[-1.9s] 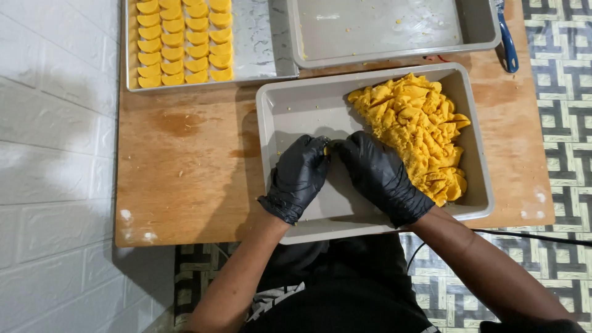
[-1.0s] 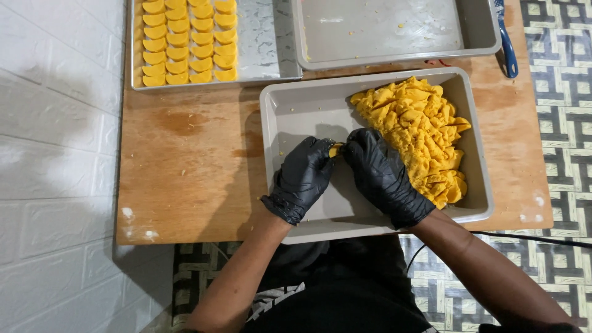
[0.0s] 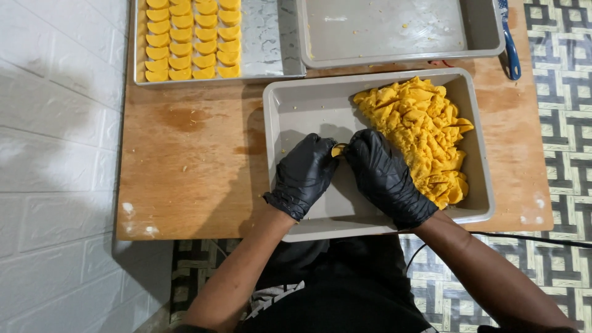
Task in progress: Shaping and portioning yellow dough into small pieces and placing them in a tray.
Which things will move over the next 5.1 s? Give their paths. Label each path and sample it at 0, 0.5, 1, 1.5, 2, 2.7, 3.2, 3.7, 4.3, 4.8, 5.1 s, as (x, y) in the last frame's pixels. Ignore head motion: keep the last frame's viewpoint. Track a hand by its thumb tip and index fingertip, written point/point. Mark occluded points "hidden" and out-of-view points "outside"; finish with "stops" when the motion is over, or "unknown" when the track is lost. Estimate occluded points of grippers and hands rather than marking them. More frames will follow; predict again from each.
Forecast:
small metal crescent cutter: (341, 149) (348, 140) (331, 127) (319, 129) (312, 129) (231, 150) (232, 148) (232, 143) (257, 153) (344, 175) (338, 169)
yellow crescent dough piece: (336, 152) (344, 156) (338, 152) (334, 155) (335, 161) outside outside outside stops
left hand: (339, 157)/(332, 139) (338, 157)/(332, 130) (329, 129)/(329, 124) (316, 122)/(316, 122) (307, 126)/(306, 118) (224, 150)/(235, 142) (230, 146)/(238, 141) (226, 145)/(237, 143) (244, 151)/(248, 139) (345, 168)/(342, 161) (337, 163)/(335, 157)
right hand: (345, 153)/(348, 135) (356, 144)/(358, 139) (339, 145)/(345, 127) (339, 163)/(333, 148) (329, 168)/(329, 152) outside outside outside (371, 142)/(362, 132) (417, 220)/(413, 212) (415, 220)/(406, 205)

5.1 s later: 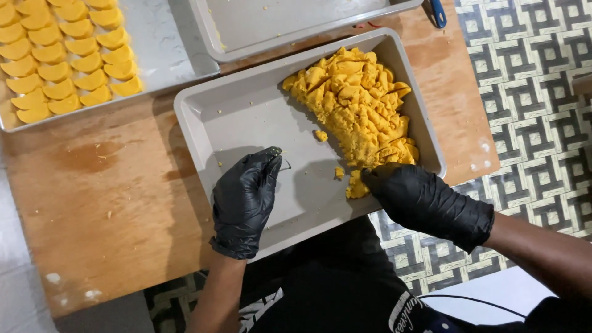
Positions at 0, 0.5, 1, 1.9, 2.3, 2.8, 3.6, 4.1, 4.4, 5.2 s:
yellow crescent dough piece: hidden hidden hidden hidden hidden (318, 128) (303, 136) (311, 136) (307, 136) (294, 165)
left hand: (280, 159)/(275, 153) (279, 159)/(277, 153) (277, 162)/(276, 154) (278, 164)/(276, 154) (279, 166)/(278, 155) (280, 166)/(279, 153) (280, 168)/(277, 158) (282, 166)/(276, 155) (281, 168)/(275, 155) (288, 174)/(276, 155)
right hand: (376, 193)/(365, 180) (349, 185)/(336, 163) (335, 179)/(320, 167) (327, 166)/(304, 149) (331, 165)/(310, 132) (315, 135)/(313, 117) (323, 146)/(313, 130) (319, 145)/(308, 125) (323, 131)/(318, 113) (304, 153)/(286, 141)

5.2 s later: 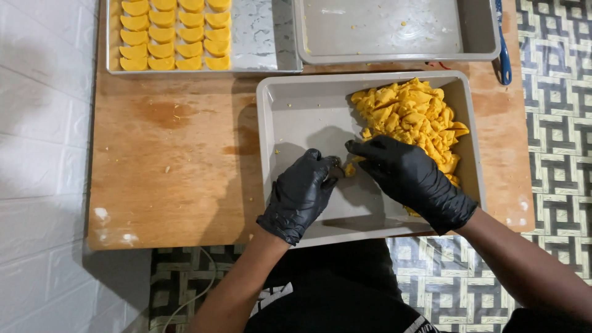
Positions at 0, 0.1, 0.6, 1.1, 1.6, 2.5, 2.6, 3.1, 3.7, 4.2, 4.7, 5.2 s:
small metal crescent cutter: (336, 169) (337, 170) (336, 168) (335, 167) (337, 167) (342, 171) (342, 169) (366, 169) (345, 169) (344, 170) (341, 170) (337, 171)
yellow crescent dough piece: (350, 169) (350, 169) (352, 168) (340, 170) (346, 168) (351, 173) (348, 170) (376, 176) (350, 170) (351, 169) (345, 174) (339, 172)
left hand: (336, 178)/(331, 157) (335, 177)/(331, 156) (335, 176)/(330, 155) (336, 178)/(331, 156) (340, 176)/(336, 161) (338, 189)/(333, 166) (345, 186)/(337, 167) (373, 179)/(373, 154) (340, 175)/(339, 163) (337, 179)/(336, 159) (338, 178)/(338, 151) (343, 174)/(337, 146)
right hand: (363, 161)/(351, 145) (361, 165)/(354, 155) (346, 171)/(345, 156) (337, 174)/(332, 166) (341, 175)/(341, 165) (355, 175)/(354, 169) (361, 168)/(363, 160) (378, 162)/(373, 166) (357, 167)/(358, 157) (355, 171)/(358, 159) (347, 177)/(342, 164) (341, 177)/(341, 166)

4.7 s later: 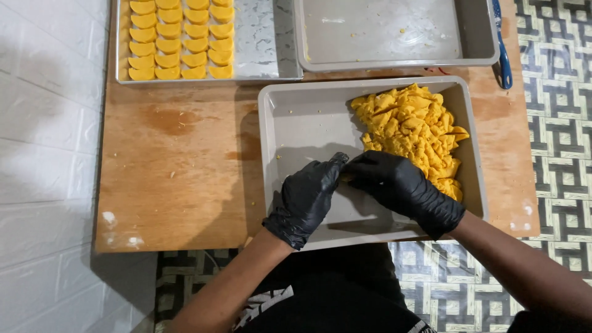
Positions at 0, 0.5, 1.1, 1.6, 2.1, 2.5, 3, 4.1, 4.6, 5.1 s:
left hand: (337, 183)/(337, 156) (343, 178)/(336, 151) (340, 176)/(336, 150) (346, 181)/(341, 160) (349, 176)/(346, 166) (347, 179)/(338, 167) (344, 175)/(339, 167) (342, 201)/(338, 170) (345, 209)/(337, 173) (351, 223)/(329, 185)
right hand: (345, 182)/(340, 169) (339, 182)/(339, 171) (341, 173)/(338, 167) (355, 191)/(355, 162) (351, 185)/(350, 178) (356, 176)/(349, 170) (354, 183)/(360, 175) (384, 175)/(375, 169) (356, 201)/(350, 182) (342, 188)/(336, 172)

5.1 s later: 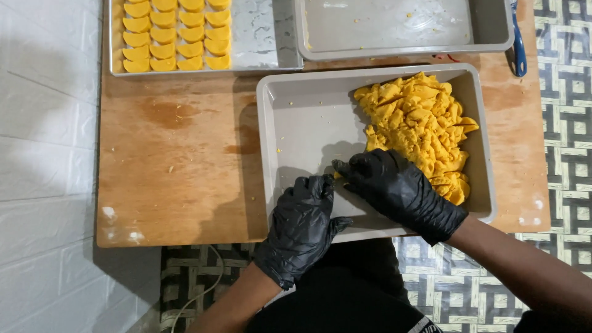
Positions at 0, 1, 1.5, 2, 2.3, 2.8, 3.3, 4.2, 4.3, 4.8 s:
yellow crescent dough piece: (337, 175) (343, 170) (341, 174) (339, 175) (344, 174) (338, 173) (346, 172) (346, 171) stops
left hand: (354, 218)/(330, 180) (345, 183)/(338, 159) (343, 177)/(335, 154) (346, 179)/(338, 158) (347, 177)/(339, 158) (348, 176)/(337, 168) (342, 175)/(336, 163) (335, 188)/(331, 171) (333, 189)/(329, 174) (325, 179)/(318, 160)
right hand: (344, 182)/(338, 167) (338, 181)/(339, 160) (338, 183)/(341, 165) (364, 193)/(352, 178) (353, 189)/(346, 163) (356, 194)/(347, 172) (360, 195)/(353, 162) (357, 188)/(359, 158) (348, 187)/(350, 153) (338, 186)/(331, 148)

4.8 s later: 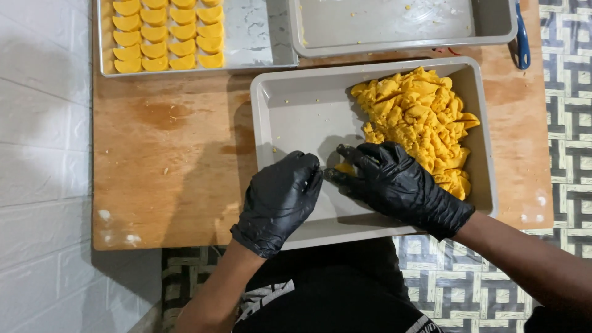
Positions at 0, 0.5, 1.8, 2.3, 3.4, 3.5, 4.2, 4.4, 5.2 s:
left hand: (323, 179)/(316, 160) (327, 164)/(319, 146) (343, 179)/(339, 165) (340, 173)/(331, 163) (343, 178)/(337, 173) (344, 177)/(338, 175) (342, 175)/(342, 174) (344, 179)/(343, 175) (344, 178)/(343, 168)
right hand: (336, 187)/(329, 149) (354, 186)/(346, 153) (371, 178)/(377, 172) (350, 187)/(336, 162) (347, 175)/(348, 156) stops

